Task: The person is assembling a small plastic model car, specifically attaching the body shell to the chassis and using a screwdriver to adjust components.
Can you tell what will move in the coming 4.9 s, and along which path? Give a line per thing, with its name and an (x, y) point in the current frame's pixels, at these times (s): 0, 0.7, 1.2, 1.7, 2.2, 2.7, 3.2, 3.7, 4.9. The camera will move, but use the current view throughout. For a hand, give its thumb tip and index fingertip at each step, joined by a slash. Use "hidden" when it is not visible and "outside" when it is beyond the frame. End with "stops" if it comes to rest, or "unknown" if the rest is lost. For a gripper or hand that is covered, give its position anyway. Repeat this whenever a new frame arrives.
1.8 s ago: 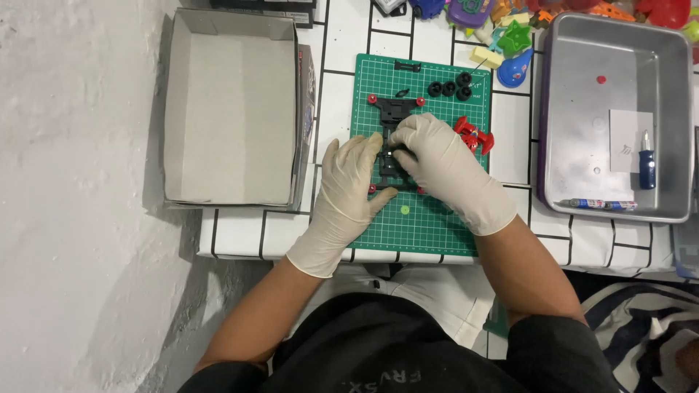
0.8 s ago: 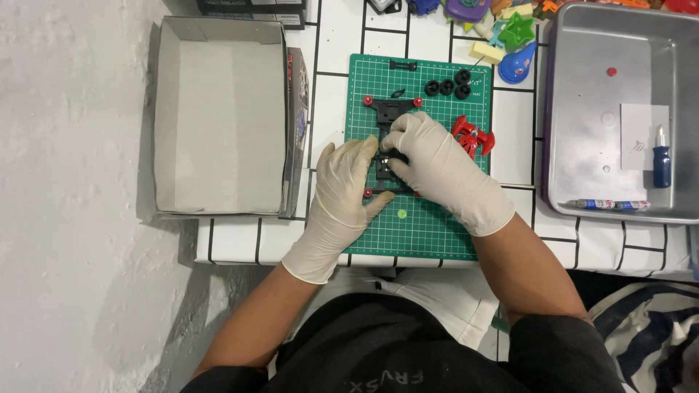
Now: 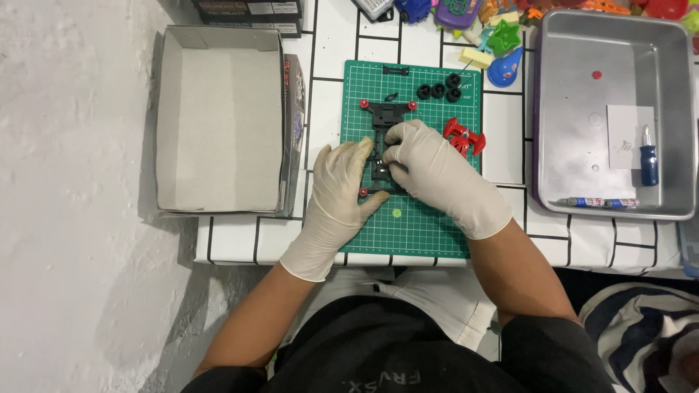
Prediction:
small silver and blue motor: hidden hidden hidden hidden hidden (441, 208) (437, 210) (433, 222) (384, 162)
right hand: (396, 166)/(392, 168) (401, 168)/(386, 167) (402, 164)/(386, 159) (395, 166)/(386, 163) (396, 165)/(384, 161) (449, 173)/(458, 172) (437, 211)/(440, 204) (434, 226)/(436, 216) (394, 167)/(387, 156)

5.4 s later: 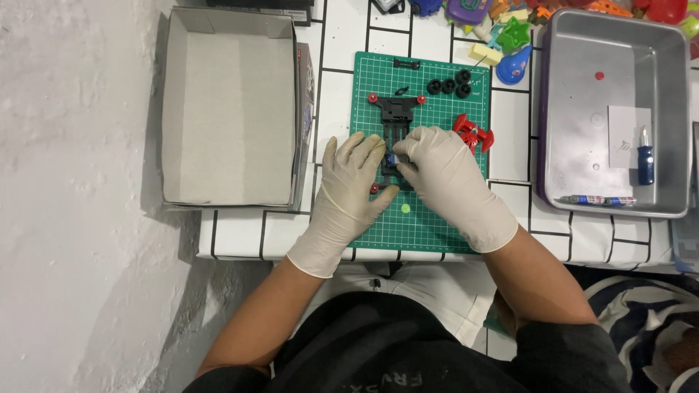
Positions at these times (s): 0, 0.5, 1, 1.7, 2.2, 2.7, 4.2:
black model car chassis with red rollers: (395, 139) (393, 139) (391, 138) (398, 139) (406, 146) (414, 145) (386, 157)
left hand: (397, 189)/(384, 146) (397, 190)/(383, 149) (398, 190)/(383, 149) (397, 190)/(387, 147) (400, 190)/(391, 140) (375, 169)/(390, 152) (375, 186)/(388, 163)
right hand: (406, 165)/(400, 158) (408, 166)/(408, 164) (411, 163)/(411, 163) (405, 167)/(404, 163) (512, 89)/(508, 75) (483, 79)/(484, 72) (530, 69)/(509, 78)

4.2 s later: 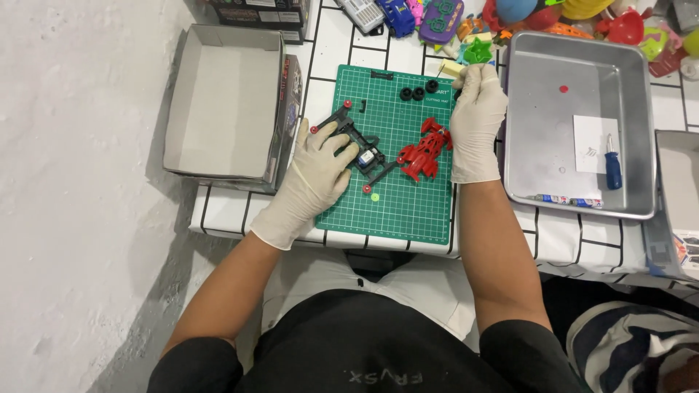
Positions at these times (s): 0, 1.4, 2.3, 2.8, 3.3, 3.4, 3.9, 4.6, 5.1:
black model car chassis with red rollers: (353, 143) (346, 158) (353, 161) (353, 161) (361, 164) stops
small light green gear: (375, 196) hidden (355, 143) (364, 138) (370, 144) (370, 143) hidden hidden hidden
black wheel with metal axle: hidden (428, 194) (388, 215) (383, 208) (385, 207) (386, 205) (382, 199) (379, 190) (378, 187)
left hand: (344, 169)/(355, 149) (383, 205)/(373, 190) (351, 137)/(356, 138) (362, 138)/(367, 133) (368, 146)/(372, 143) (367, 145)/(371, 143) stops
right hand: (476, 69)/(461, 78) (419, 204)/(412, 167) (381, 221)/(379, 206) (377, 211)/(373, 201) (381, 209)/(378, 198) (383, 207)/(378, 196) (384, 202)/(383, 194) (384, 191)/(382, 185) (384, 187)/(381, 182)

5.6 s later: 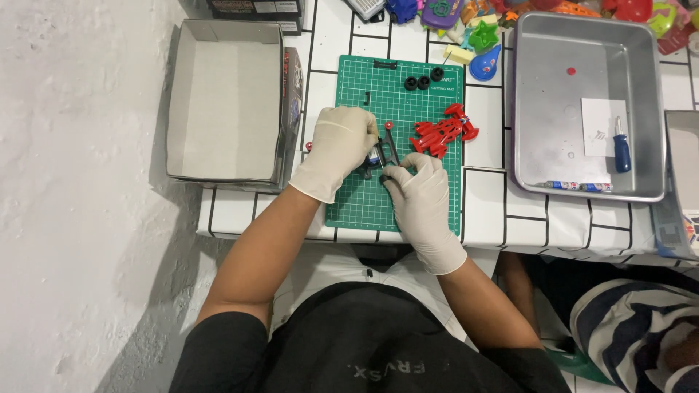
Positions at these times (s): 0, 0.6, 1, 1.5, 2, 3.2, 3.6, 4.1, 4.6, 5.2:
black model car chassis with red rollers: (368, 165) (359, 165) (365, 171) (371, 137) (377, 114) (385, 119) stops
small silver and blue motor: (374, 157) (372, 155) (379, 155) (378, 114) (377, 94) (386, 100) (385, 102) (390, 106) (389, 105) (387, 102)
black wheel with metal axle: (386, 179) (392, 176) (409, 165) (409, 110) (407, 82) (417, 89) stops
left hand: (370, 137)/(374, 144) (367, 141)/(374, 142) (369, 143)/(371, 126) (368, 105)/(363, 87) (365, 87)/(360, 77) (375, 96)/(369, 84) (375, 98)/(370, 85) (378, 101)/(374, 89) (376, 101)/(372, 87) (373, 96)/(371, 83)
right hand: (391, 181)/(389, 177) (393, 177)/(393, 168) (406, 166)/(405, 151) (403, 116)/(407, 96) (402, 89)/(406, 64) (407, 97)/(410, 80) (403, 103)/(407, 83) (414, 94)/(407, 95) (409, 101)/(407, 93) (411, 103)/(418, 83)

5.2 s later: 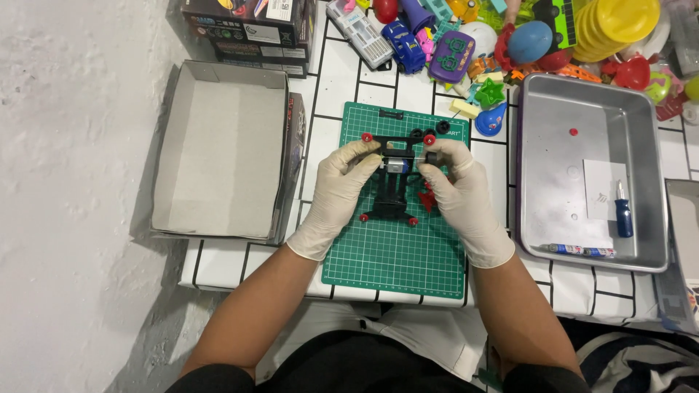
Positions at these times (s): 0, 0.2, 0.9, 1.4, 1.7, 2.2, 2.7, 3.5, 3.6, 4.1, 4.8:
small light green gear: hidden hidden hidden hidden hidden hidden hidden hidden hidden (392, 166) (406, 153)
left hand: (382, 157)/(380, 143) (379, 155)/(378, 142) (385, 158)/(382, 148) (382, 159)/(381, 149) (383, 159)/(382, 147) (382, 160)/(380, 144) (388, 164)/(386, 148) (390, 168)/(385, 152) stops
right hand: (422, 167)/(430, 148) (417, 170)/(423, 149) (427, 162)/(428, 141) (422, 171)/(426, 152) (419, 174)/(424, 154) (419, 167)/(423, 152) (423, 165)/(428, 145) (420, 174)/(425, 155) (416, 174)/(422, 153) (424, 165)/(429, 145) (412, 174)/(417, 159)

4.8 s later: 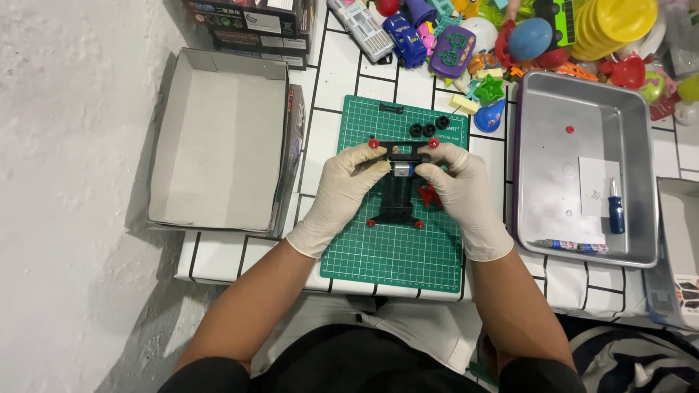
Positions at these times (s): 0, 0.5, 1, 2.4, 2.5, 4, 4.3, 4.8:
black model car chassis with red rollers: (399, 186) (414, 167) (380, 164) (393, 105) (393, 105) (396, 110) stops
small silver and blue motor: (403, 169) (430, 147) (404, 163) (393, 131) (394, 130) (395, 137) stops
small light green gear: (407, 147) (419, 137) (407, 144) (409, 132) (409, 130) (411, 141) stops
black wheel with metal axle: (426, 158) (447, 153) (406, 185) hidden hidden (377, 146) stops
black wheel: (429, 129) (429, 129) (429, 129) (437, 140) (441, 141) (425, 140) stops
left hand: (392, 165)/(388, 148) (368, 151)/(382, 121) (418, 197)/(397, 125) (387, 119)/(405, 108) (390, 121)/(405, 107) (410, 142)/(406, 109) stops
right hand: (412, 169)/(417, 153) (441, 147)/(442, 137) (403, 181)/(395, 162) (432, 148)/(432, 133) (440, 147)/(441, 131) (427, 143)/(426, 126) stops

